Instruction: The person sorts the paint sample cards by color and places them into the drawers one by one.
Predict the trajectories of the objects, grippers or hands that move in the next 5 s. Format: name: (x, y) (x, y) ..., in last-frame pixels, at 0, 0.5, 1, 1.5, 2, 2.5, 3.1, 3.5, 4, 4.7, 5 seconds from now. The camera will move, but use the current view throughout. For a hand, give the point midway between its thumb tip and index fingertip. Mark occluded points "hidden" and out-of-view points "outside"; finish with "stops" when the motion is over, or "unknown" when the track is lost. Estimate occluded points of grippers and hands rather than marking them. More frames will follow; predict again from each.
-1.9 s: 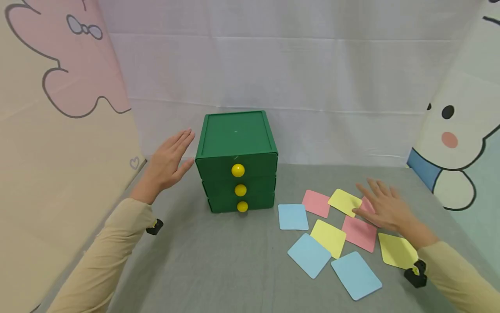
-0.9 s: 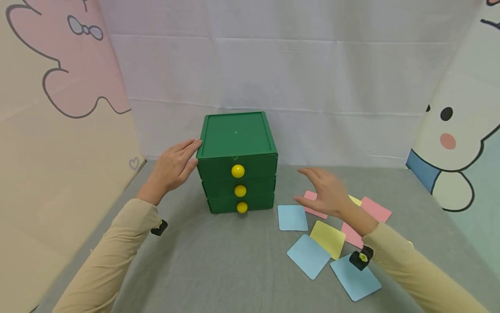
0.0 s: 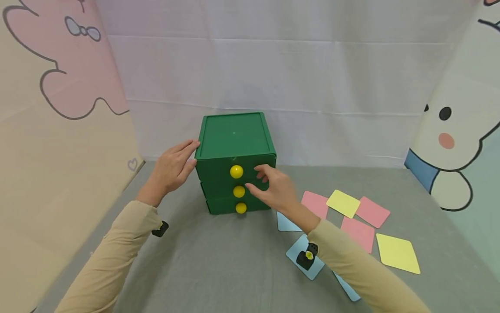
green top drawer with yellow knob: (236, 168) (236, 168) (236, 167) (236, 168) (237, 175) (237, 188) (239, 201) stops
right hand: (249, 179) (237, 177) (234, 172) (234, 173) (236, 182) (237, 198) (239, 213) (239, 216) (248, 214) (319, 229) (327, 236)

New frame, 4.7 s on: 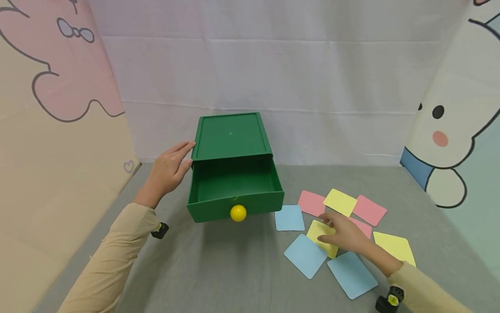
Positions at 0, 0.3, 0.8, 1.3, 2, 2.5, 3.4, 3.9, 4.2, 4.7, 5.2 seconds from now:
yellow paint sample card: (323, 237) (323, 237) (324, 238) (327, 236) (328, 206) (314, 177) (261, 168) (257, 182) (260, 184) (255, 186) (254, 185)
right hand: (317, 228) (324, 235) (325, 236) (334, 226) (337, 194) (324, 162) (272, 156) (263, 169) (262, 172) (256, 176) (256, 174)

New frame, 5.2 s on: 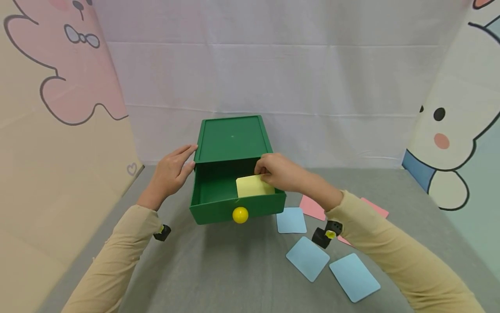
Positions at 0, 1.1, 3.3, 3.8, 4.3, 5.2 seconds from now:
yellow paint sample card: (387, 256) (387, 256) hidden (367, 215) (337, 183) (261, 169)
right hand: (258, 176) (344, 192) unknown

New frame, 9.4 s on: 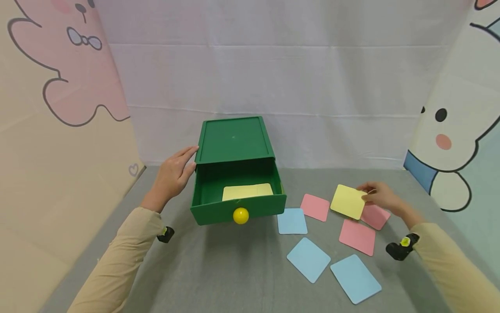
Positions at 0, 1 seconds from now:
yellow paint sample card: (348, 202) (288, 160)
right hand: (358, 194) (305, 149)

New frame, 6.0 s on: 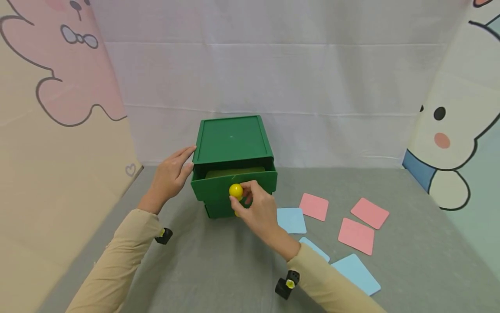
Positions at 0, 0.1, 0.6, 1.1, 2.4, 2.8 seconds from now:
green top drawer with yellow knob: (234, 185) (234, 183) (234, 174) stops
green middle drawer with yellow knob: (228, 199) (228, 199) (228, 199) (228, 199) (228, 199) (245, 198)
right hand: (234, 194) (234, 191) (233, 182) (233, 177) (239, 199) (238, 199)

